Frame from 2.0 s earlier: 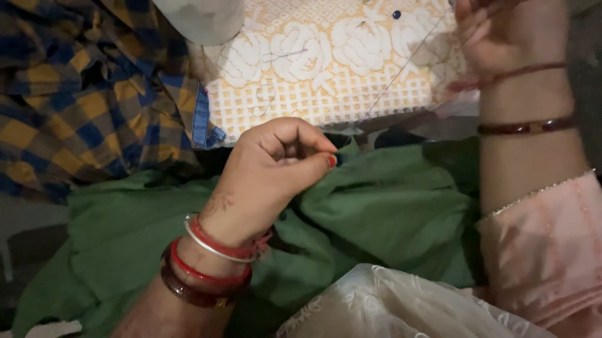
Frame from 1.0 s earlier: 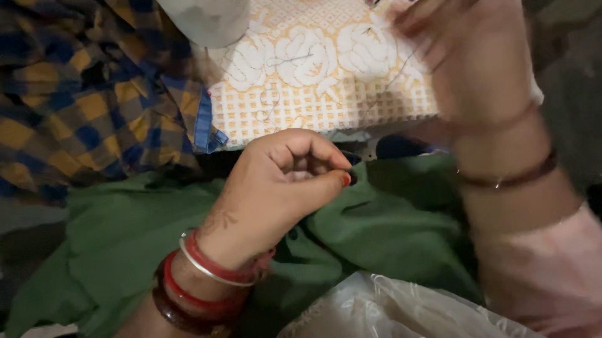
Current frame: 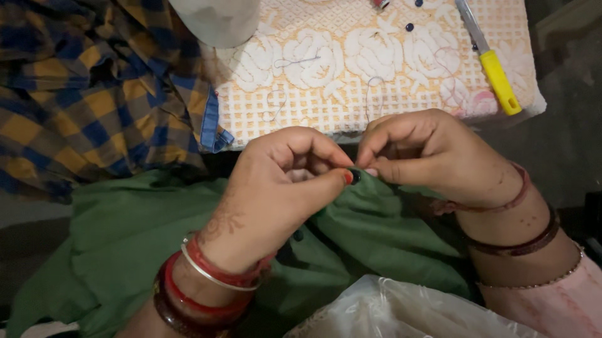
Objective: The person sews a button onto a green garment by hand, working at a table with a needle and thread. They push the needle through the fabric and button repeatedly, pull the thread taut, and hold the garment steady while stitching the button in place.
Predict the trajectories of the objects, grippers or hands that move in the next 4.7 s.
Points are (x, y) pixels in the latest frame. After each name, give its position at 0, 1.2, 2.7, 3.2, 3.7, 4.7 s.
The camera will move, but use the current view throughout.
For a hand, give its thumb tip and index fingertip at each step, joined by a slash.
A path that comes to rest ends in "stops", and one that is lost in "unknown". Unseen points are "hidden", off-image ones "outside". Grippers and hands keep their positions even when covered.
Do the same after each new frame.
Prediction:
green garment: (325, 239) (322, 239) (316, 233) (311, 225) (309, 222) (306, 230)
threaded sewing needle: (360, 167) (360, 164) hidden hidden hidden (320, 149)
small dark blue button: (355, 177) hidden hidden hidden (315, 134) (313, 148)
left hand: (346, 177)/(347, 166) (351, 180)/(351, 161) (334, 171)/(334, 157) (316, 151)/(311, 142) (316, 141)/(309, 122) (308, 146)/(303, 135)
right hand: (376, 172)/(367, 167) (374, 171)/(367, 164) (406, 119)/(401, 111) unknown

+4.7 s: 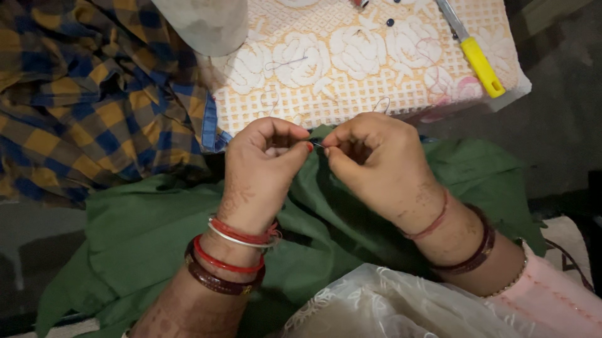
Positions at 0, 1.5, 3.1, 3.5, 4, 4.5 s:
green garment: (310, 225) (316, 223) (319, 226) (319, 227) (321, 229) (323, 230)
threaded sewing needle: (318, 146) (323, 133) hidden (348, 139) (355, 145) (349, 147)
small dark blue button: (311, 146) hidden hidden (357, 162) (352, 158) hidden
left hand: (307, 144)/(301, 134) (315, 143)/(313, 134) (350, 164)/(353, 154) (344, 162)/(347, 151) (340, 158)/(340, 147) (336, 159)/(330, 142)
right hand: (331, 152)/(331, 145) (338, 121)/(327, 125) (373, 37)/(368, 38) (357, 139)/(342, 137) (368, 152)/(357, 149) (367, 156)/(356, 152)

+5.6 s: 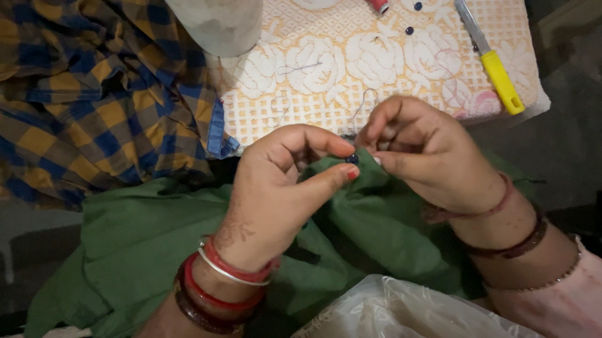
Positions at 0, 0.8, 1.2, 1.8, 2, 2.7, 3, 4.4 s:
green garment: (325, 239) (322, 227) (312, 219) (317, 216) (315, 221) (307, 225) (310, 225) (315, 227)
threaded sewing needle: (361, 147) (339, 112) (344, 115) (351, 118) (353, 119) (325, 133) (326, 136) hidden
small dark blue button: (352, 160) hidden hidden (322, 121) (319, 123) (316, 130) (318, 132) hidden
left hand: (350, 171)/(347, 150) (333, 131)/(329, 119) (320, 125)/(315, 116) (322, 130)/(316, 114) (314, 129)/(312, 122) (312, 131)/(311, 128) (312, 134)/(309, 131) (322, 140)/(323, 131)
right hand: (378, 160)/(373, 137) (351, 105)/(355, 96) unknown

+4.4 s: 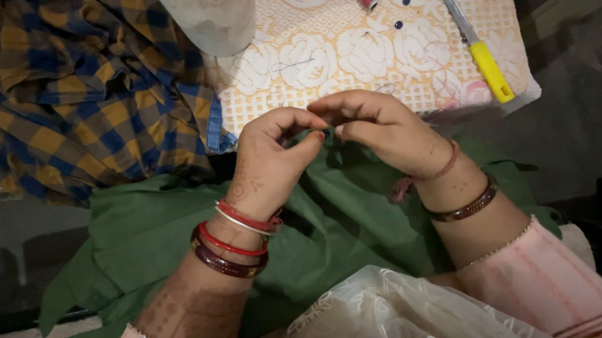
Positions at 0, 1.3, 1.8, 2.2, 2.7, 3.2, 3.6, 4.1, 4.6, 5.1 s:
threaded sewing needle: hidden (421, 35) (390, 66) (363, 94) (327, 131) (338, 138) (337, 138) hidden hidden hidden
small dark blue button: hidden hidden hidden (340, 155) (336, 149) (330, 143) (329, 143) (331, 142) (330, 138) (326, 136)
left hand: (320, 136)/(320, 127) (324, 144)/(326, 136) (325, 155)/(328, 147) (329, 158)/(333, 148) (327, 154)/(327, 141) (322, 147)/(323, 126) (324, 152)/(326, 133) (326, 151)/(325, 133) (324, 150)/(324, 131) (322, 146)/(321, 126)
right hand: (340, 131)/(317, 108) (465, 9)/(455, 21) unknown

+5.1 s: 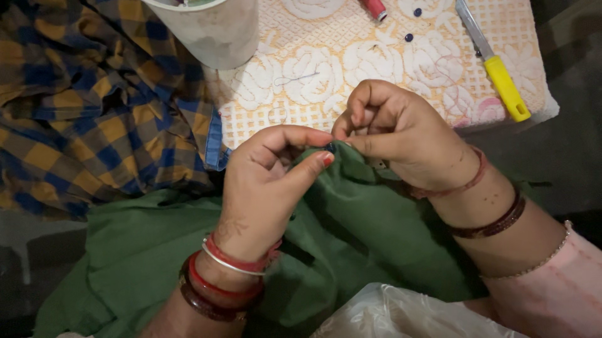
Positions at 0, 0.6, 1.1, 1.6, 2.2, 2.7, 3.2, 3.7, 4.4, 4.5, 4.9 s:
threaded sewing needle: hidden (335, 142) hidden hidden (326, 152) (326, 157) (325, 156) hidden hidden hidden hidden
small dark blue button: (330, 148) hidden hidden (322, 147) (319, 153) (321, 155) hidden hidden (330, 168) (330, 172) (341, 178)
left hand: (325, 159)/(325, 138) (320, 162)/(321, 146) (310, 155)/(308, 141) (319, 151)/(313, 143) (317, 158)/(309, 149) (318, 159)/(315, 149) (316, 157)/(316, 146) (322, 163)/(325, 152) (322, 173)/(325, 160) (321, 178)/(325, 165) (327, 183)/(331, 168)
right hand: (351, 143)/(356, 121) (352, 123)/(354, 120) unknown

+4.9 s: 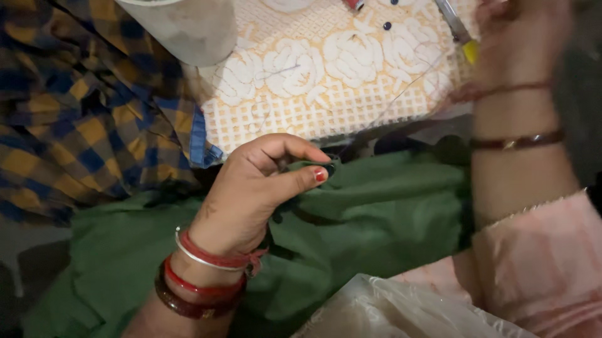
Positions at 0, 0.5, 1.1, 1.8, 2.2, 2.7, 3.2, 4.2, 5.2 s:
threaded sewing needle: hidden (313, 136) (315, 138) (318, 141) (323, 151) (329, 151) hidden hidden hidden
small dark blue button: (330, 170) (332, 166) (327, 170) (321, 169) (319, 160) (323, 160) (325, 157) (315, 151) (312, 147)
left hand: (317, 176)/(320, 160) (322, 176)/(322, 155) (320, 175)/(326, 155) (315, 175)/(319, 157) (314, 169)/(312, 144) (315, 167)/(318, 149) (313, 165)/(318, 149) (312, 165)/(311, 144) (313, 157)/(308, 141)
right hand: outside (326, 131)/(313, 125) (332, 140)/(321, 142) (328, 139)/(320, 141) (339, 152)/(330, 152) (339, 153)/(331, 154) (340, 154)/(330, 152) (335, 151)/(325, 149) (336, 147)/(324, 143)

